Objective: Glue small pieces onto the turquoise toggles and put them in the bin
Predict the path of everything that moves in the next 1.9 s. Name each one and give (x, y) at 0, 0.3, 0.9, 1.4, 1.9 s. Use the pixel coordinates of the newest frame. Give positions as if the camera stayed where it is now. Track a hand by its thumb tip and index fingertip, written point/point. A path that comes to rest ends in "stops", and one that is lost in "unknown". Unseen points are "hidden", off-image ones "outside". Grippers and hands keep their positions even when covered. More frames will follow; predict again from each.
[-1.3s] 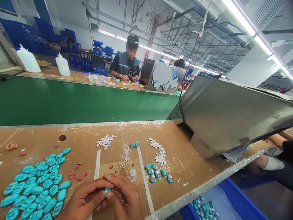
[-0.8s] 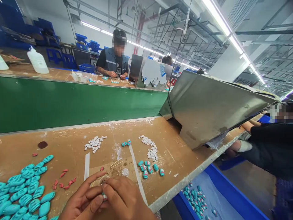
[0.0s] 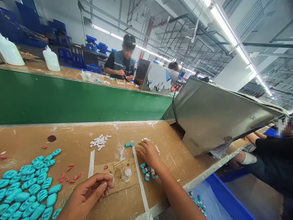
turquoise toggle: (132, 144) (133, 144) (98, 169) (98, 169) (104, 174)
wooden glue toothpick: hidden hidden (108, 183) (111, 180) (114, 171)
left hand: (108, 181)/(112, 180) (104, 175)/(109, 174) (105, 169)/(105, 164) (104, 170)/(103, 165) (111, 176)/(109, 168)
right hand: (138, 150)/(137, 146) (132, 146)/(131, 145) (115, 180)/(114, 169) (118, 175)/(116, 177) (124, 167)/(121, 175)

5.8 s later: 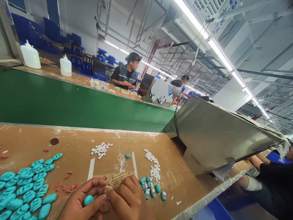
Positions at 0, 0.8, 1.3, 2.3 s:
turquoise toggle: (88, 200) (85, 174) (99, 181) (107, 197)
small white piece: hidden (120, 191) (120, 191) (115, 207)
left hand: (109, 193)/(106, 186) (89, 175)/(92, 167) (105, 181)/(105, 179) (111, 201)/(116, 187)
right hand: (109, 196)/(107, 195) (121, 193)/(121, 194) (120, 193)/(120, 193) (119, 208)/(114, 202)

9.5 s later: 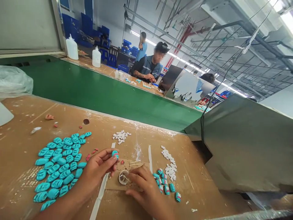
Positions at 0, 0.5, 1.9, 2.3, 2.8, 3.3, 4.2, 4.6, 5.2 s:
turquoise toggle: (115, 155) (121, 160) (125, 168) (125, 168) (124, 169) (117, 158) (119, 158) (119, 159) (127, 174)
wooden glue toothpick: (125, 177) (127, 173) (134, 169) (133, 169) (133, 170) (125, 176) (125, 177) (125, 177) hidden
small white piece: hidden hidden hidden hidden hidden hidden hidden (162, 150) (133, 178)
left hand: (119, 157)/(119, 153) (126, 165)/(124, 157) (129, 174)/(131, 165) (129, 176)/(130, 166) (129, 175)/(130, 167) (122, 162)/(120, 154) (122, 161)/(119, 155) (124, 162)/(121, 155) (129, 181)/(133, 168)
right hand: (127, 191)/(125, 177) (131, 181)/(127, 175) (145, 171)/(140, 174) (144, 171)/(139, 173) (144, 172)/(139, 174) (128, 180)/(127, 177) (162, 152)/(164, 151) (162, 149)/(163, 151) (133, 182)/(133, 180)

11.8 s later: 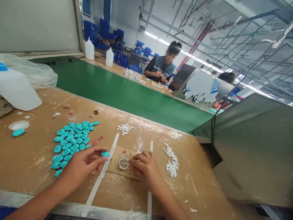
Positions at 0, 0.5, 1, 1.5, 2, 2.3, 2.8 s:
turquoise toggle: (105, 155) (117, 132) (121, 143) (127, 158) (128, 160) (128, 159) (127, 157)
wooden glue toothpick: (125, 163) (130, 160) (136, 157) (135, 159) stops
left hand: (108, 157)/(108, 152) (120, 133)/(119, 129) (122, 148)/(123, 139) (126, 162)/(132, 151) (125, 163)/(133, 152) (125, 163)/(132, 152) (127, 160)/(132, 149)
right hand: (131, 166)/(128, 164) (125, 164)/(123, 167) (141, 156)/(139, 159) (144, 159)/(141, 158) (141, 161)/(137, 161) (140, 161)/(136, 161) (142, 169)/(136, 165)

